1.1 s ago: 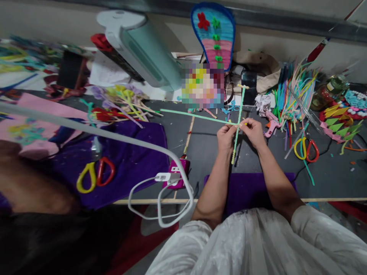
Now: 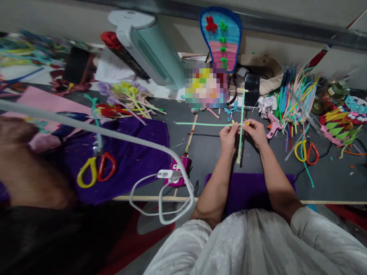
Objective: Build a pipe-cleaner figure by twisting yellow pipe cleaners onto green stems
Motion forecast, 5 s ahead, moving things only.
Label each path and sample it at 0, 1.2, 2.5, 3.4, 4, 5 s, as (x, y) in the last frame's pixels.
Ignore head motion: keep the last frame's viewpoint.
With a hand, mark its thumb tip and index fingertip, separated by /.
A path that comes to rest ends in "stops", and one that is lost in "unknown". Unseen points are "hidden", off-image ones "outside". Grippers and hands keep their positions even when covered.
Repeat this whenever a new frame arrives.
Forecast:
green and yellow pipe-cleaner figure: (241, 125) (242, 124) (243, 123) (248, 127) (251, 129) (251, 130)
long mint-green pipe cleaner: (206, 125) (217, 125) (210, 112) (218, 109) (225, 115) (224, 116)
left hand: (239, 122)/(239, 127) (240, 124)/(239, 129) (242, 125)/(240, 127) (249, 129)/(244, 130) (253, 132)/(249, 132) (253, 132)/(250, 129)
right hand: (242, 125)/(242, 126) (242, 125)/(243, 127) (244, 123)/(244, 124) (256, 116)/(255, 116) (260, 114)/(259, 113) (261, 114)/(260, 113)

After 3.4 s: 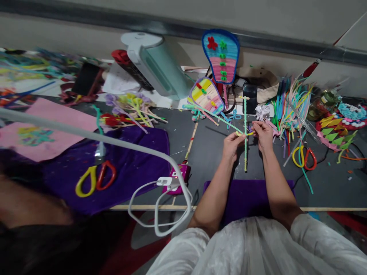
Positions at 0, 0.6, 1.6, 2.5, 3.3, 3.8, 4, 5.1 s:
long mint-green pipe cleaner: (218, 118) (224, 123) (223, 124) (225, 124) (223, 126) (220, 127) (223, 124) (220, 127)
right hand: (254, 123)/(253, 123) (257, 122)/(256, 120) (259, 122)/(258, 120) (263, 119)/(261, 123) (262, 119)/(261, 125) (260, 121)/(259, 124) (258, 122)/(258, 125) (251, 127)/(252, 128)

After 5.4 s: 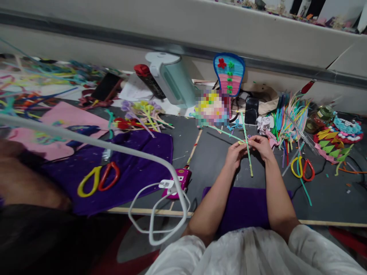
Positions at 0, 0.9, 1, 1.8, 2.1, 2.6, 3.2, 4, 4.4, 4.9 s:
long mint-green pipe cleaner: (224, 132) (225, 133) (225, 133) (217, 132) (217, 132) (221, 131) (227, 128) (226, 125) (219, 123) (235, 115)
left hand: (248, 145)/(246, 142) (248, 145)/(246, 142) (249, 145)/(247, 143) (246, 142)/(244, 140) (245, 142)/(243, 139) (243, 141)/(241, 137) (241, 139)/(235, 137) (244, 142)/(241, 143) (242, 143)/(240, 145) (242, 142)/(238, 147)
right hand: (248, 142)/(249, 141) (262, 125)/(259, 126) (259, 126)/(256, 127) (245, 142)/(245, 139) (245, 141)/(246, 141) (246, 139)/(247, 140) (244, 139)/(245, 139) (246, 136)/(246, 132) (240, 136)/(238, 138) (243, 137)/(241, 133)

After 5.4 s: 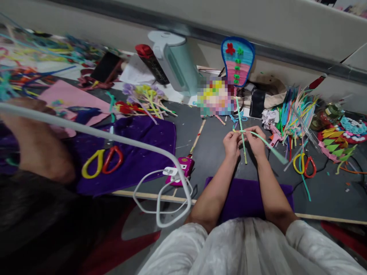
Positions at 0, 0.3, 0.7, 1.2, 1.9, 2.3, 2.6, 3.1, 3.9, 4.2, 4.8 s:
green and yellow pipe-cleaner figure: (242, 131) (237, 131) (237, 130) (239, 131) (242, 129) (243, 129) (242, 128) (245, 128) (245, 131) (241, 130) (235, 128)
long mint-green pipe cleaner: (268, 145) (268, 134) (267, 133) (265, 133) (267, 133) (267, 132) (264, 129) (266, 130) hidden hidden (257, 147)
right hand: (246, 131)/(247, 132) (244, 132)/(244, 133) (245, 132)/(246, 132) (246, 131)/(248, 132) (249, 130)/(250, 130) (249, 131)/(250, 131) (247, 129)/(247, 133) (248, 132)/(248, 127) (249, 132)/(246, 131) (245, 132)/(244, 131) (241, 135)/(239, 135)

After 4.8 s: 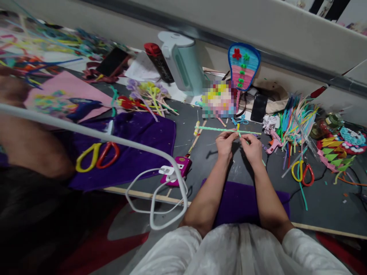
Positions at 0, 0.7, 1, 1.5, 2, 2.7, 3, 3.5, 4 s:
green and yellow pipe-cleaner figure: (236, 131) (243, 141) (241, 137) (240, 134) (241, 134) (235, 132) (244, 138) (239, 136) (233, 133)
long mint-green pipe cleaner: (256, 151) (258, 137) (259, 131) (260, 121) (259, 125) (253, 116) (262, 129) hidden hidden
left hand: (239, 133)/(236, 132) (244, 142)/(242, 139) (242, 139)/(240, 137) (242, 137)/(238, 135) (242, 137)/(238, 135) (234, 134)/(231, 132) (243, 138)/(239, 136) (241, 136)/(236, 135) (236, 133)/(230, 132)
right hand: (241, 138)/(240, 138) (251, 138)/(248, 140) (249, 137)/(248, 133) (244, 138)/(241, 135) (246, 137)/(242, 136) (245, 139)/(241, 136) (251, 134)/(250, 130) (247, 138)/(242, 136) (240, 141)/(236, 141)

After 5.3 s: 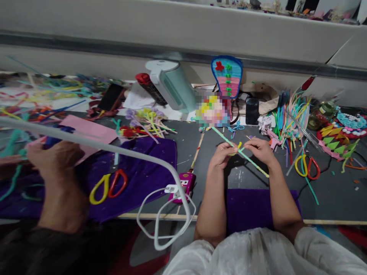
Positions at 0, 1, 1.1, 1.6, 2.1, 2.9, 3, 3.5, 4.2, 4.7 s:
green and yellow pipe-cleaner figure: (238, 150) (230, 138) (229, 138) (234, 142) (239, 147) (235, 141) (235, 141) (237, 140) (229, 138) (236, 142)
left hand: (239, 149)/(236, 148) (231, 139)/(228, 141) (231, 138)/(228, 141) (236, 141)/(234, 142) (239, 146)/(237, 145) (235, 141)/(232, 141) (235, 141)/(232, 141) (238, 141)/(235, 141) (232, 138)/(229, 140) (239, 142)/(237, 142)
right hand: (245, 146)/(243, 148) (237, 146)/(234, 146) (236, 147)/(233, 147) (239, 146)/(240, 148) (244, 142)/(242, 145) (239, 140)/(237, 143) (239, 140)/(237, 142) (244, 140)/(243, 142) (235, 144)/(234, 146) (241, 141)/(242, 142)

